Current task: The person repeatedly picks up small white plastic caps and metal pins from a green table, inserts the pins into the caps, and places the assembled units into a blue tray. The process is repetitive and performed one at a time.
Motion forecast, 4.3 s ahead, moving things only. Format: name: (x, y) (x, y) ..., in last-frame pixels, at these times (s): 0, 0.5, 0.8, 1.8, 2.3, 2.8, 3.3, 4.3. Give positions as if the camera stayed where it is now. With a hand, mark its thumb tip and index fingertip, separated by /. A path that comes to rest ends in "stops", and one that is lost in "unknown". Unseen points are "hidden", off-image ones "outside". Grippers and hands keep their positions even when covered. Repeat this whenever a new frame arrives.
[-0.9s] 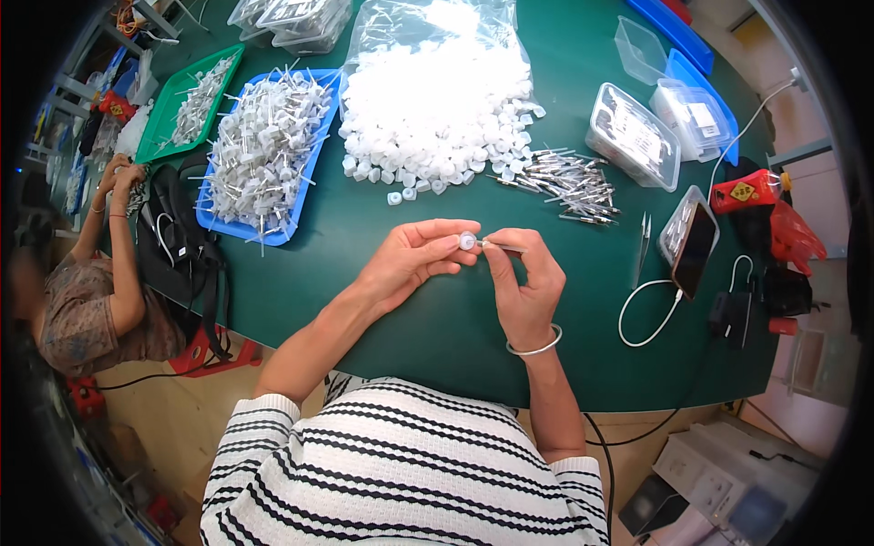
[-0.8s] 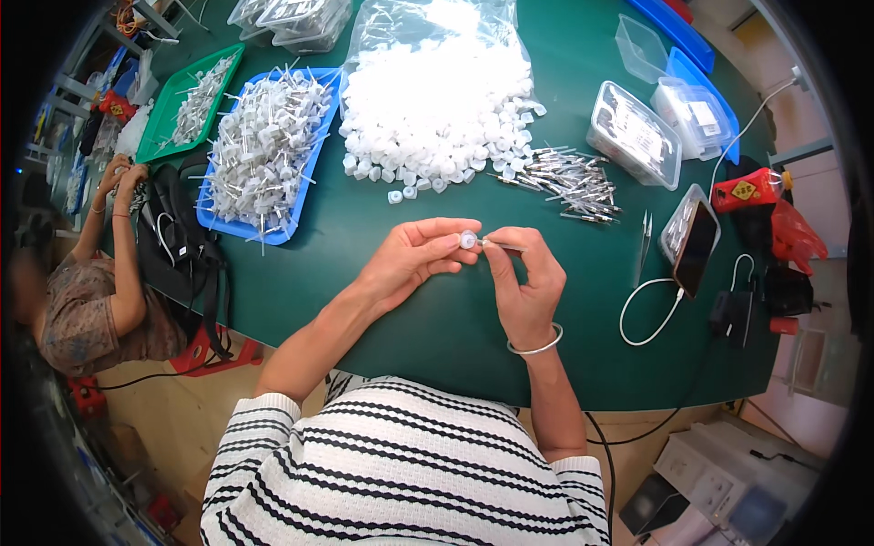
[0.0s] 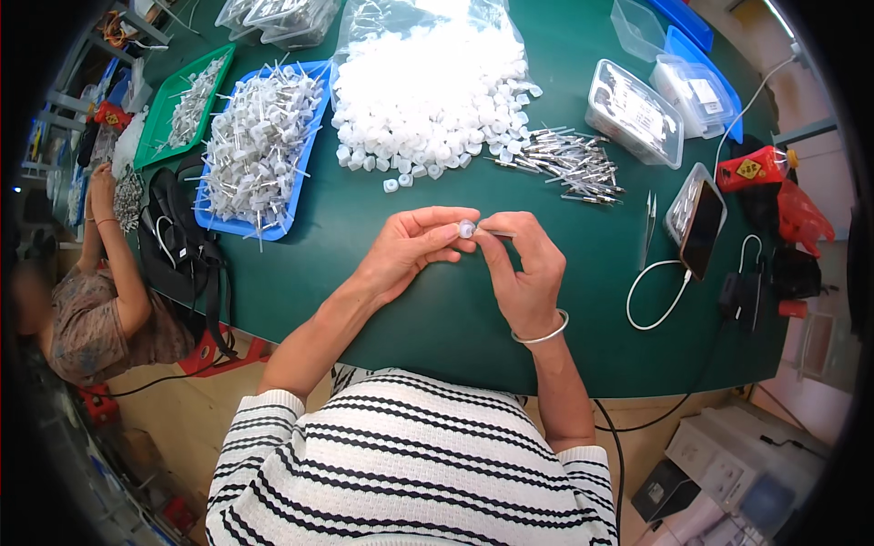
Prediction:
thin metal pin with wire leads: (494, 232) (496, 232) (496, 232) (492, 235) (483, 235) (476, 235) (475, 239) hidden
right hand: (483, 232)/(489, 227) (485, 231)/(493, 225) (484, 231)/(492, 227) (485, 235)/(491, 229) (480, 238)/(479, 226) (477, 241)/(483, 236) (476, 243)/(486, 246) (476, 245)/(466, 245)

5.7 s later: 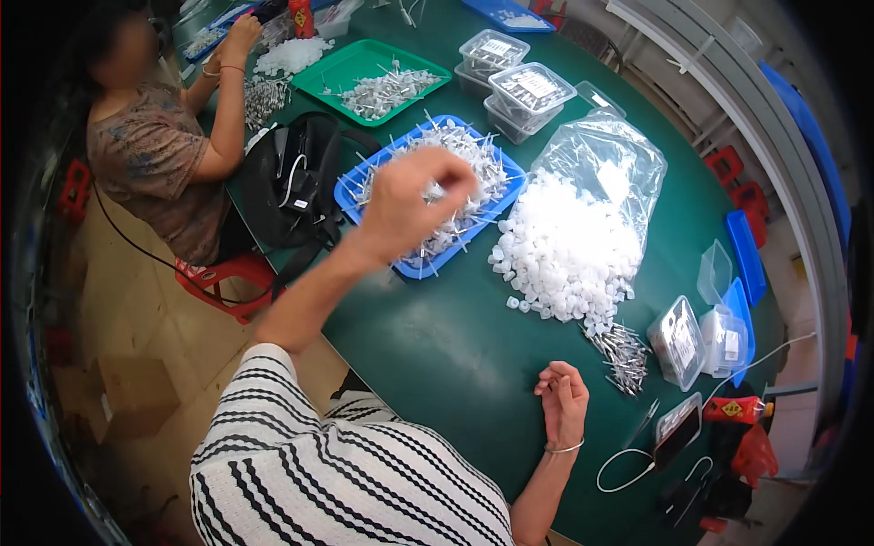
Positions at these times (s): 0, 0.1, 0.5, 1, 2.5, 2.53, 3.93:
thin metal pin with wire leads: hidden hidden hidden (595, 335) (517, 412) (516, 412) (565, 380)
left hand: (463, 190)/(466, 183) (432, 143)/(434, 133) (426, 190)/(436, 183) (389, 304)/(401, 296) (500, 387)/(502, 385) (500, 387)/(502, 385) (502, 306)/(511, 292)
right hand: (564, 376)/(553, 364) (562, 376)/(553, 365) (573, 373)/(571, 365) (591, 340)/(594, 334) (505, 400)/(517, 404) (504, 399)/(517, 403) (555, 373)/(564, 368)

